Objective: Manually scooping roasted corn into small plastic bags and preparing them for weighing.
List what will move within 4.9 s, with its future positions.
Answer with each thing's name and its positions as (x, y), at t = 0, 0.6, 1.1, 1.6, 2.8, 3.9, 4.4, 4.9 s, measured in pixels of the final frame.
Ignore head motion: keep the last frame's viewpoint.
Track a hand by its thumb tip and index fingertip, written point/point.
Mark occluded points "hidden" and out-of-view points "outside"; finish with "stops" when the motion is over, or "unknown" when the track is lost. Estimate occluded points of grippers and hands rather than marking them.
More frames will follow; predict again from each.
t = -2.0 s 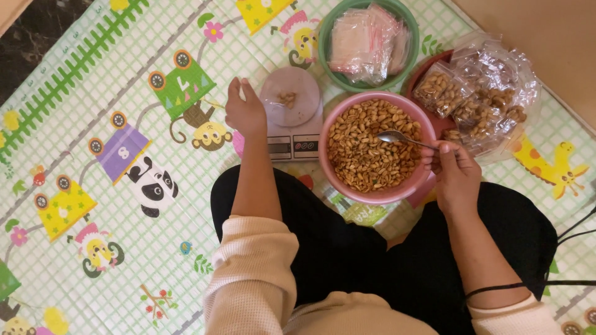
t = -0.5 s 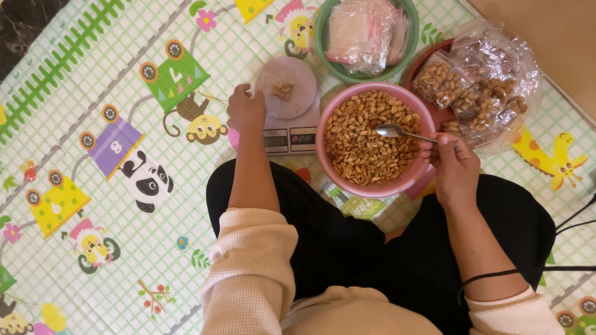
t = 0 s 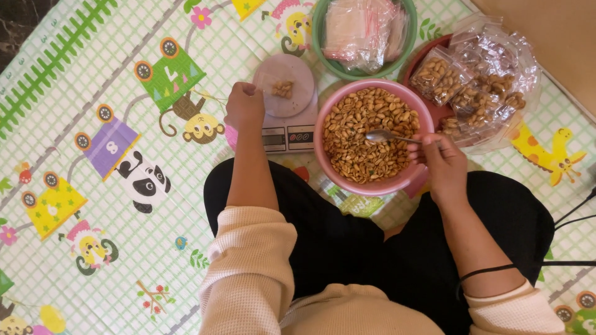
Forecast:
metal spoon: (394, 138) (370, 154) (374, 151) (372, 152) (366, 151) (359, 156) stops
small clear plastic bag of roasted corn: (279, 89) (280, 90) (281, 89) (278, 90) (319, 134) (319, 133) stops
left hand: (257, 91)/(253, 91) (260, 93)/(254, 89) (260, 96)/(256, 94) (284, 90)/(282, 89) (343, 141)/(321, 122) (340, 134)/(320, 118) (340, 132)/(320, 117) (327, 124)/(320, 118)
right hand: (428, 137)/(418, 137) (375, 161)/(372, 157) (386, 149)/(382, 150) (384, 153)/(378, 152) (382, 154)/(373, 152) (376, 157)/(367, 156) (381, 154)/(373, 150) (382, 153)/(373, 150)

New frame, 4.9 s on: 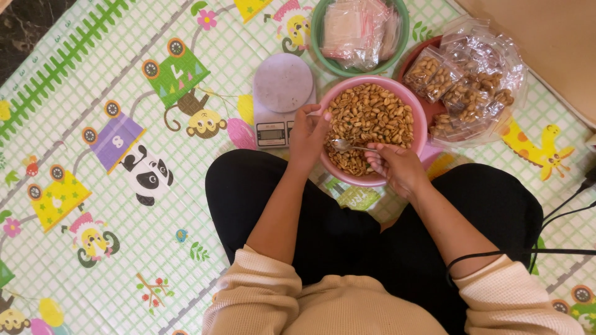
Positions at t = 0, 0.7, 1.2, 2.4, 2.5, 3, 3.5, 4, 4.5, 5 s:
metal spoon: (358, 148) (355, 149) (349, 151) (353, 146) (362, 143) (377, 138) (367, 140) (395, 122) (391, 121) (389, 122)
small clear plastic bag of roasted corn: (318, 121) (318, 119) (318, 120) (322, 123) (325, 126) (346, 142) (346, 140) (293, 93) (281, 81) (281, 83)
left hand: (326, 114)/(320, 109) (322, 112)/(322, 108) (323, 111)/(322, 108) (300, 111)/(323, 104) (301, 114)/(329, 106) (326, 136)/(358, 122) (328, 136)/(352, 109) (294, 98)/(300, 80) (265, 75)/(260, 59) (246, 64)/(243, 60)
right hand: (378, 146)/(370, 144) (374, 153)/(367, 147) (358, 157)/(354, 149) (375, 151)/(368, 145) (386, 147)/(378, 141) (418, 145)/(406, 139) (405, 151)/(394, 145) (431, 133)/(421, 125) (429, 131)/(417, 123) (426, 129)/(414, 123)

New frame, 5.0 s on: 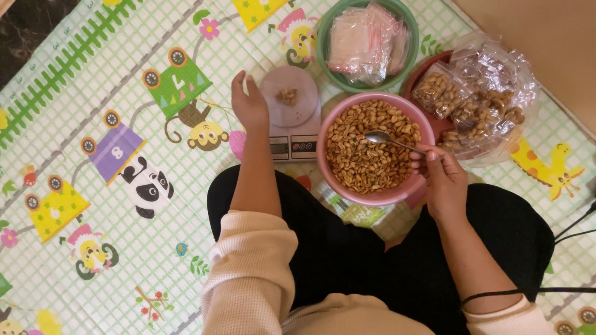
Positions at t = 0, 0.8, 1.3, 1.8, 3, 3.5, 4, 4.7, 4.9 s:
left hand: (248, 78)/(244, 73) (237, 87)/(241, 85) (261, 97)/(256, 95) (270, 92)/(266, 92) (287, 94)/(274, 80) (279, 88)/(275, 89) (252, 86)/(250, 81) (254, 87)/(253, 84) (254, 87)/(253, 85)

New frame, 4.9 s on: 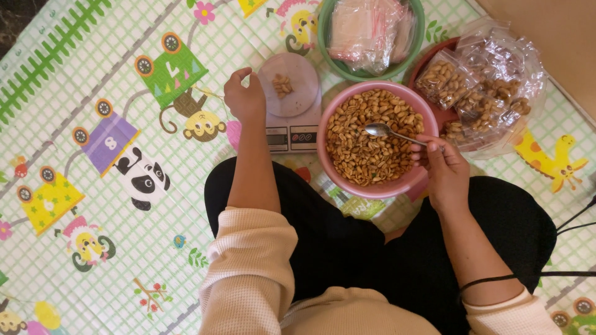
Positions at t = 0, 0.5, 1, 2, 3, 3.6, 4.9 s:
metal spoon: (394, 134) (393, 134) (393, 134) (367, 162) (358, 170) (356, 162) (407, 139)
small clear plastic bag of roasted corn: (280, 84) (280, 84) (284, 82) (299, 115) (324, 136) (328, 141) (333, 145)
left hand: (252, 76)/(251, 73) (271, 83)/(265, 83) (290, 85)/(269, 79) (314, 118)/(305, 92) (327, 137)/(330, 125) (318, 128)/(332, 125) (299, 125)/(343, 127)
right hand: (433, 143)/(421, 135) (432, 143)/(420, 135) (432, 142)/(420, 135) (384, 163)/(377, 157) (370, 170)/(365, 165) (385, 160)/(374, 157) (460, 163)/(443, 151)

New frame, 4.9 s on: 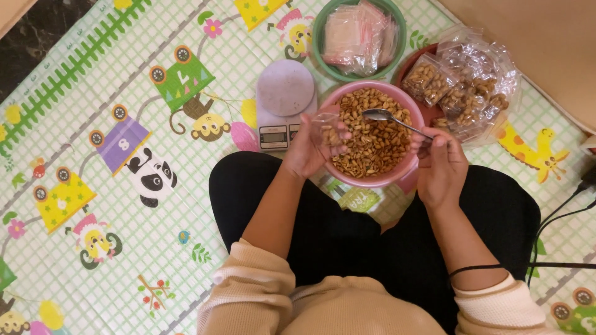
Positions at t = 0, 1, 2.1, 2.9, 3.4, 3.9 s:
small clear plastic bag of roasted corn: (329, 131) (286, 86) stops
left hand: (298, 113)/(338, 116) (279, 78)/(275, 79) (257, 76)/(252, 79) (279, 80)/(270, 85) (287, 81)/(278, 85) (287, 87)/(283, 87)
right hand: (443, 139)/(428, 130) (432, 129)/(419, 124) stops

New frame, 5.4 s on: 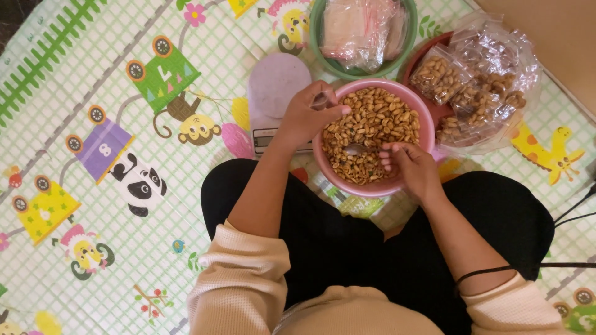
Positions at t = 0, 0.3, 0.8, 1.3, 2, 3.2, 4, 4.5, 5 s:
metal spoon: (370, 151) (366, 151) (368, 152) (412, 134) (413, 128) (401, 128) stops
small clear plastic bag of roasted corn: (322, 101) (330, 106) (326, 108) (358, 144) (337, 116) (281, 89) stops
left hand: (349, 108)/(339, 100) (356, 118)/(347, 104) (357, 121)/(344, 108) (378, 167)/(367, 153) (336, 104)/(334, 96) (248, 77)/(238, 70) (255, 94)/(251, 90) (256, 95)/(248, 96) (260, 97)/(258, 95)
right hand: (383, 146)/(377, 149) (381, 154)/(373, 151) (392, 149)/(383, 147) (462, 147)/(445, 142) (460, 150)/(444, 141) (446, 141)/(431, 133) stops

